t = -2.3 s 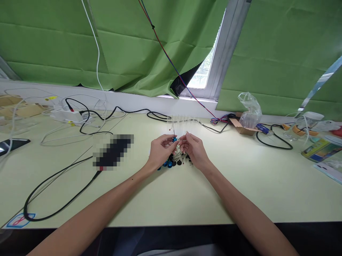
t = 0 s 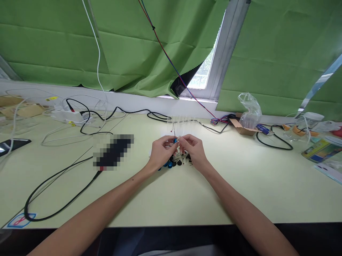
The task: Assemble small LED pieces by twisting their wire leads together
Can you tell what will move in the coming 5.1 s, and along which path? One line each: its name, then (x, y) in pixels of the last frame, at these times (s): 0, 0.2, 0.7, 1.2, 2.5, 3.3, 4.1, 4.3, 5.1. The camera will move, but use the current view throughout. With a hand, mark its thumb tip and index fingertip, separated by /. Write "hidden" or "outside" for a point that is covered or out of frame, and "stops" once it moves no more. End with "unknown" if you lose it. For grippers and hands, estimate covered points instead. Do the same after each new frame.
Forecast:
right hand: (180, 138)/(180, 142) (182, 136)/(180, 143) (186, 134)/(180, 141) (185, 135)/(178, 138) (184, 138)/(182, 136) (181, 138)/(182, 139) (182, 148)/(180, 148) stops

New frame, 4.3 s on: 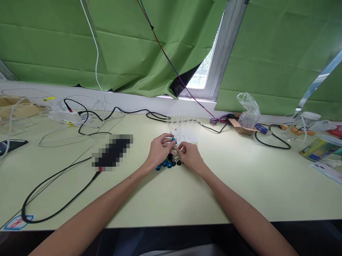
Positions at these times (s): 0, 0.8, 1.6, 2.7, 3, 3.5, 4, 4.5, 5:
blue LED piece with wire leads: (173, 139) (175, 141) (175, 147) (178, 149) (177, 146) (176, 146) stops
left hand: (178, 141)/(175, 138) (180, 142)/(177, 141) (184, 148)/(182, 147) (183, 147)/(182, 150) (180, 143)/(178, 146) stops
right hand: (179, 151)/(179, 153) (181, 150)/(179, 151) (185, 137)/(185, 141) (183, 139)/(182, 145) (184, 144)/(182, 146) (184, 150)/(182, 151) (183, 151)/(183, 154) stops

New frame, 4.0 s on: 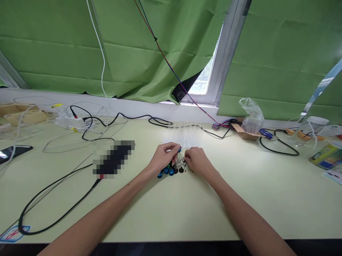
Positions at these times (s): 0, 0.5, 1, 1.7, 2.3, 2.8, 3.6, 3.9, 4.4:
left hand: (182, 145)/(182, 151) (184, 149)/(183, 150) (183, 146)/(181, 151) (179, 143)/(178, 144) stops
right hand: (186, 157)/(186, 160) (186, 158)/(185, 160) (185, 157)/(186, 160) (182, 145)/(184, 149) (182, 144)/(184, 148) (183, 144)/(184, 145) (182, 148)/(182, 146) (182, 147)/(182, 149) (182, 144)/(184, 152)

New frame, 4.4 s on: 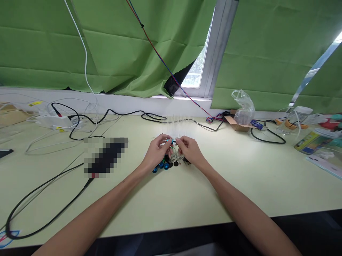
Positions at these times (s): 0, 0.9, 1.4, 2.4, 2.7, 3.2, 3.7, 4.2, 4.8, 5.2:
right hand: (176, 139)/(178, 146) (179, 135)/(182, 152) (179, 135)/(178, 145) (178, 136)/(180, 148) (181, 133)/(182, 150) (175, 141)/(176, 136) (176, 139)/(176, 143) (174, 143)/(175, 137) (175, 141)/(176, 142) (174, 143)/(175, 138)

